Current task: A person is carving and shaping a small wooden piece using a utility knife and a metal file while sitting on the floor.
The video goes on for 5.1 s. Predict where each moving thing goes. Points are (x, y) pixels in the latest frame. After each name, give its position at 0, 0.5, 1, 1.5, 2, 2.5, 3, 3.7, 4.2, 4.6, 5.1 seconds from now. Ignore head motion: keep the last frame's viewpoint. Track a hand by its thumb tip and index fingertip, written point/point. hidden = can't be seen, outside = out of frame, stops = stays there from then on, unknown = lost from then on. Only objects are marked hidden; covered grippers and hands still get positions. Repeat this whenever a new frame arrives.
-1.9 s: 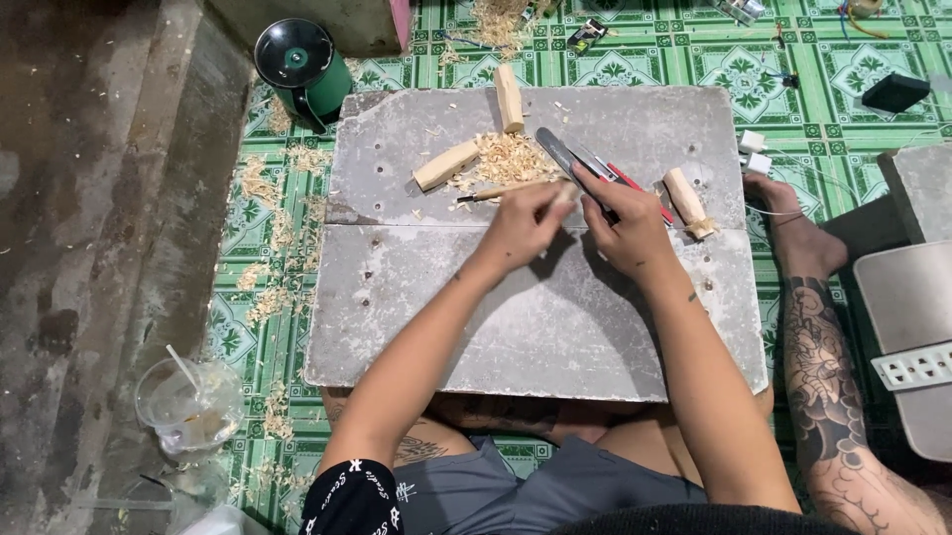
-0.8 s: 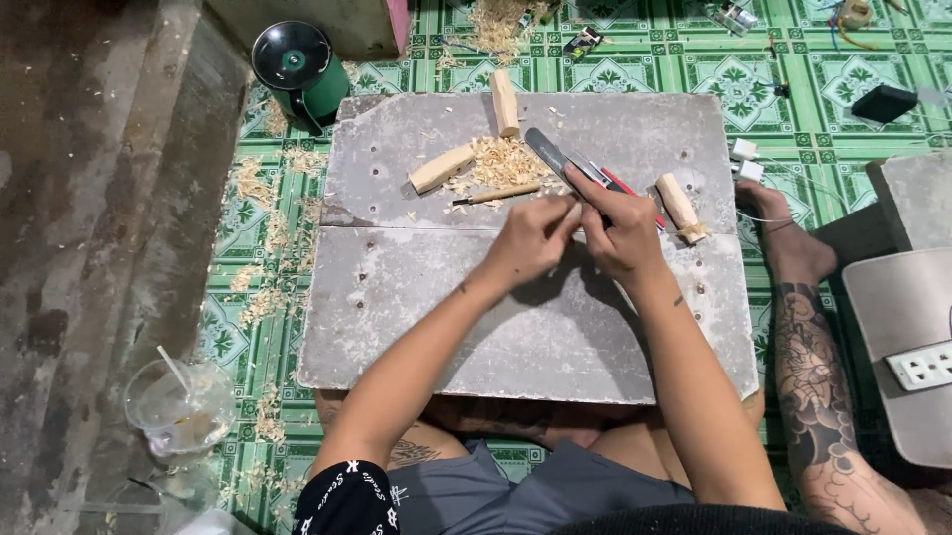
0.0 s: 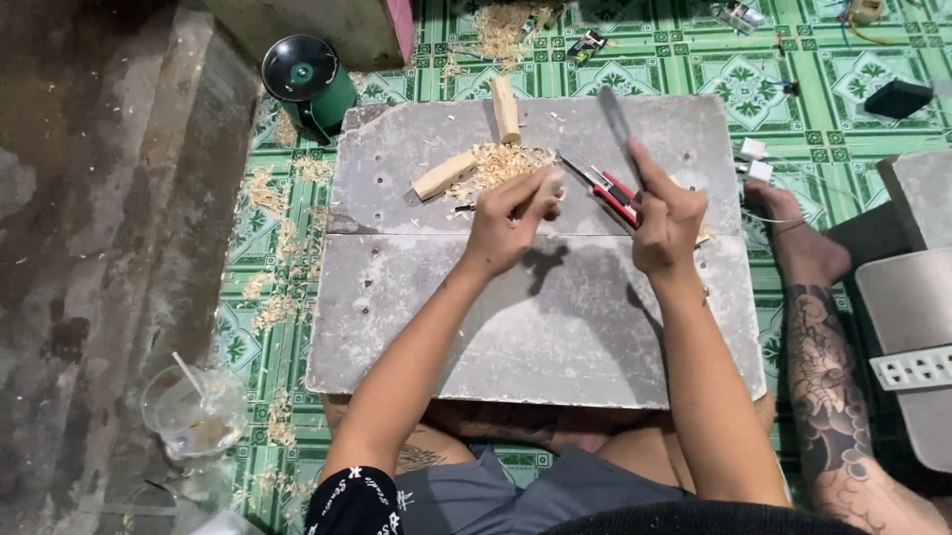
flat metal file: (622, 134) (618, 135) (598, 145) (572, 163) (562, 171) (565, 178) (568, 180) (569, 176) (564, 181) stops
small pointed wooden piece: (547, 184) (546, 183) (540, 190) (536, 185) (543, 187) (551, 199) (539, 187) (555, 200) (555, 210) (557, 206) (546, 193)
left hand: (558, 198)/(562, 180) (548, 190)/(559, 167) (543, 189)/(554, 164) (536, 185)/(547, 158) (544, 187)/(549, 177) (548, 201)/(560, 192) (536, 188)/(549, 179) (548, 202)/(563, 198) (558, 205)/(571, 203) (547, 200)/(566, 199) (546, 193)/(559, 207)
right hand: (645, 202)/(630, 149) (635, 201)/(626, 145) (620, 199)/(607, 156) (585, 207)/(581, 165) (591, 206)/(570, 177) (596, 210)/(575, 184) (600, 213)/(579, 189) (601, 213)/(579, 186) (586, 216)/(570, 187) (574, 208)/(565, 181) (579, 211)/(569, 190)

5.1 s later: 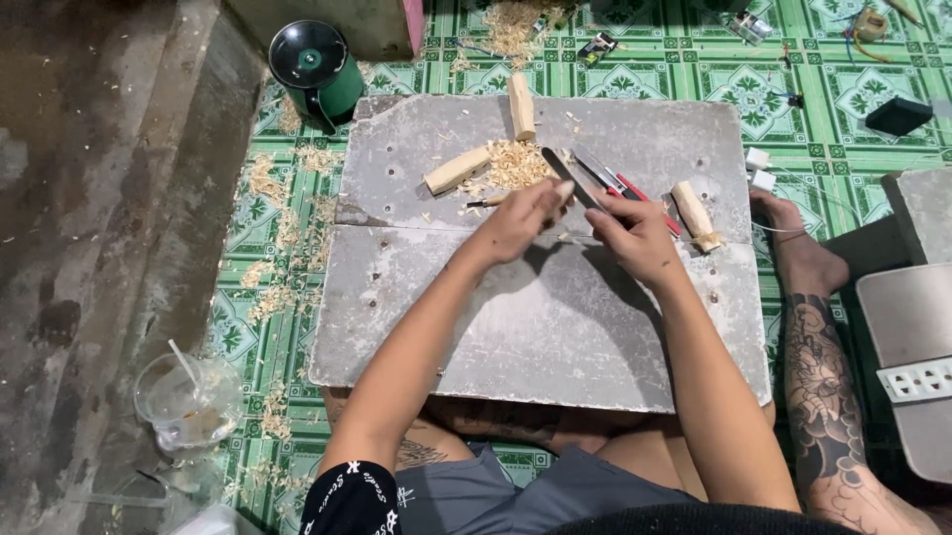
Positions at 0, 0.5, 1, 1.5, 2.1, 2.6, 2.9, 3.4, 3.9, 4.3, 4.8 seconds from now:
flat metal file: (574, 181) (567, 184) (574, 180) (564, 184) (562, 189) (596, 154) (590, 158) (568, 170) stops
small pointed wooden piece: (559, 193) (573, 212) (555, 186) (576, 212) (576, 217) (568, 206) (564, 207) (564, 195) (578, 213) (567, 198) (576, 212)
left hand: (560, 193)/(571, 208) (571, 207)/(561, 231) (555, 181)/(556, 209) (578, 218)/(566, 240) (579, 213)/(570, 234) (581, 210)/(582, 211) (579, 220)/(572, 205) (571, 203)/(571, 197) (578, 221)/(577, 223) (575, 205)/(570, 211) (579, 220)/(578, 225)
right hand: (591, 213)/(581, 191) (584, 209)/(568, 199) (598, 208)/(576, 189) (595, 211)/(573, 190) (584, 214)/(567, 190) (625, 191)/(605, 162) (618, 192)/(600, 165) (594, 205)/(573, 175) stops

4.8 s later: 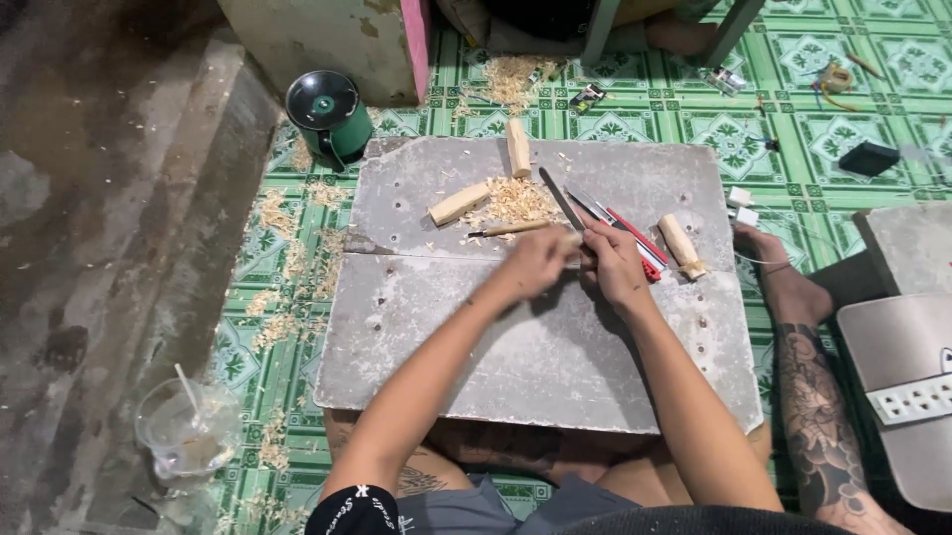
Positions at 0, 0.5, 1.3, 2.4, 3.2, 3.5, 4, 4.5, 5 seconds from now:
small pointed wooden piece: (570, 241) (558, 229) (553, 227) (540, 225) (539, 215) (526, 204) (553, 232) (532, 206) (559, 235)
left hand: (572, 249)/(572, 253) (567, 240)/(570, 234) (562, 237)/(558, 230) (556, 223)/(558, 201) (547, 219)/(553, 229) (532, 210)/(539, 209) (569, 236)/(572, 242) (539, 204)/(544, 222) (582, 233)/(582, 243)
right hand: (588, 234)/(569, 211) (591, 234)/(569, 210) (599, 231)/(576, 217) (583, 232)/(585, 202) (571, 243)/(560, 213) (570, 243)/(555, 212) (577, 242)/(562, 209) stops

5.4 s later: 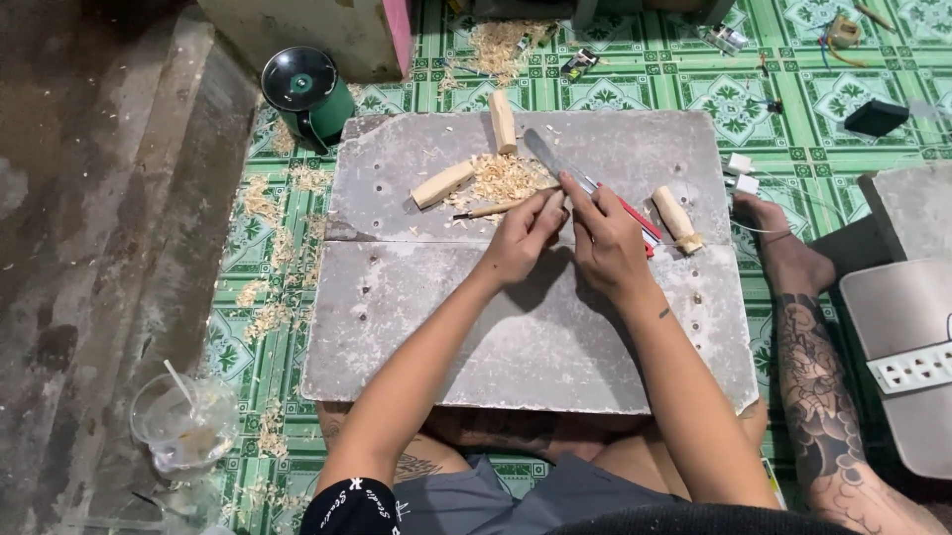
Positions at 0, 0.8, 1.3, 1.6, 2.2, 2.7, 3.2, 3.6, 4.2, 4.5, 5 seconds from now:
flat metal file: (553, 165) (581, 156) (538, 180) (552, 179) (535, 178) (543, 171) (540, 176) (568, 167) (545, 177) (540, 184) (536, 185)
small pointed wooden piece: (552, 204) (534, 201) (522, 193) (542, 209) (524, 190) (543, 202) (532, 185) (515, 182) (520, 194) (515, 192) (532, 209)
left hand: (561, 209)/(571, 212) (540, 202)/(550, 182) (531, 195)/(530, 179) (551, 209)/(550, 198) (524, 192)/(526, 182) (547, 206)/(544, 197) (533, 190)/(536, 180) (513, 186)/(518, 163) (528, 198)/(532, 186) (529, 198)/(531, 189) (539, 210)/(549, 228)
right hand: (580, 211)/(561, 178) (591, 204)/(586, 163) (558, 221)/(547, 183) (568, 217)/(554, 179) (554, 225)/(544, 185) (558, 217)/(546, 175) (557, 214)/(545, 171) (583, 209)/(573, 171) (564, 210)/(555, 177) (565, 219)/(552, 190) (563, 221)/(549, 196)

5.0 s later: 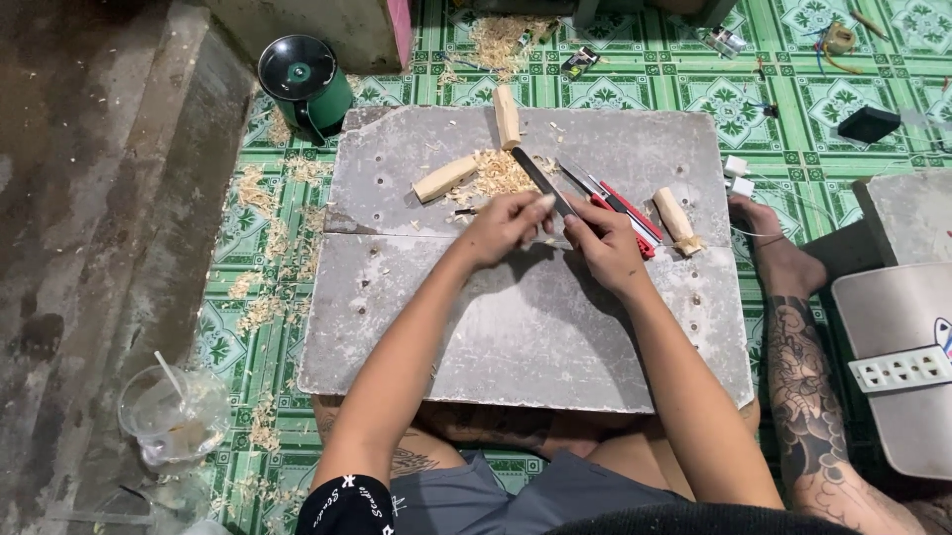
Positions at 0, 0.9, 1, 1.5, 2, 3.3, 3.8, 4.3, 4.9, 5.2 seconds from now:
flat metal file: (543, 181) (538, 197) (542, 191) (536, 185) (534, 191) (542, 182) (545, 183) (576, 160) (563, 169) (563, 172)
small pointed wooden piece: (540, 205) (552, 223) (542, 212) (527, 201) (550, 225) (536, 198) (534, 194) (522, 181) stops
left hand: (547, 206)/(556, 224) (558, 220)/(549, 244) (548, 213)/(541, 238) (540, 210)/(534, 226) (561, 229)/(545, 241) (547, 204)/(540, 218) (547, 198)/(540, 215) (529, 190)/(541, 160) (533, 189)/(543, 169) (533, 190)/(539, 169)
right hand: (569, 218)/(555, 193) (577, 225)/(559, 204) (576, 225)/(560, 201) (562, 219)/(547, 194) (566, 219)/(549, 195) (570, 214)/(553, 191) (573, 212)/(555, 196) (601, 197)/(586, 174) (584, 204)/(570, 178) (582, 205)/(568, 182)

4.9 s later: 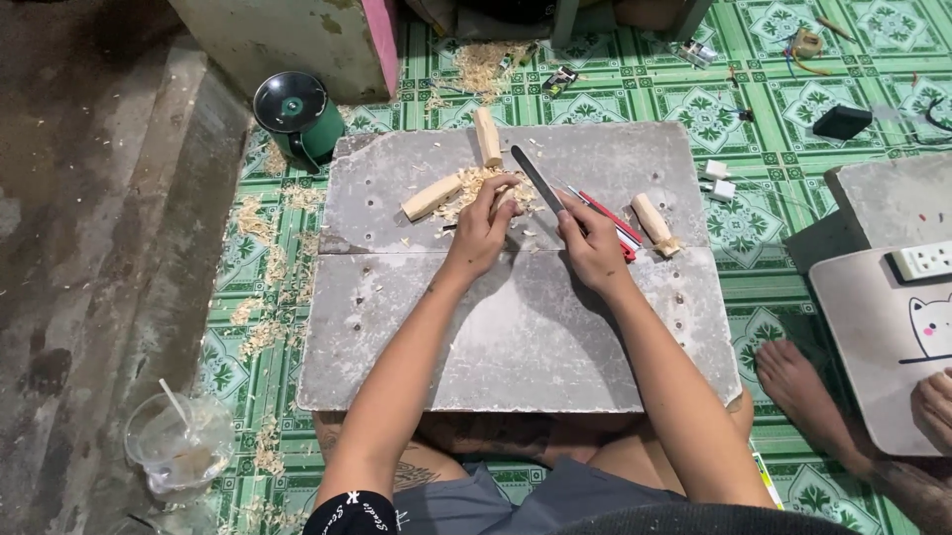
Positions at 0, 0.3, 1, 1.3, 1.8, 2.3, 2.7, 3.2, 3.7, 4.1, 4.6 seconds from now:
flat metal file: (538, 181) (540, 184) (527, 191) (525, 196) (523, 196) (523, 195) (524, 193) (527, 189) (515, 202) (523, 192) (524, 198)
small pointed wooden piece: (503, 198) (505, 197) (514, 208) (505, 202) (509, 208) (516, 211) (516, 209) (492, 205) (456, 192) (469, 192) (507, 217)
left hand: (512, 201)/(519, 182) (512, 202)/(516, 182) (528, 210)/(531, 219) (517, 209)/(524, 208) (520, 211)/(526, 217) (524, 218)/(533, 229) (525, 216)/(530, 225) (530, 207)/(520, 193) (485, 180)/(479, 181) (492, 184)/(488, 199) (527, 218)/(522, 234)
right hand: (561, 213)/(546, 189) (560, 213)/(546, 193) (550, 222)/(536, 200) (545, 222)/(530, 200) (544, 223)/(530, 200) (546, 220)/(528, 202) (549, 221)/(532, 209) (549, 226)/(540, 195) (544, 226)/(527, 208) (553, 212)/(549, 201) (549, 217)/(541, 203)

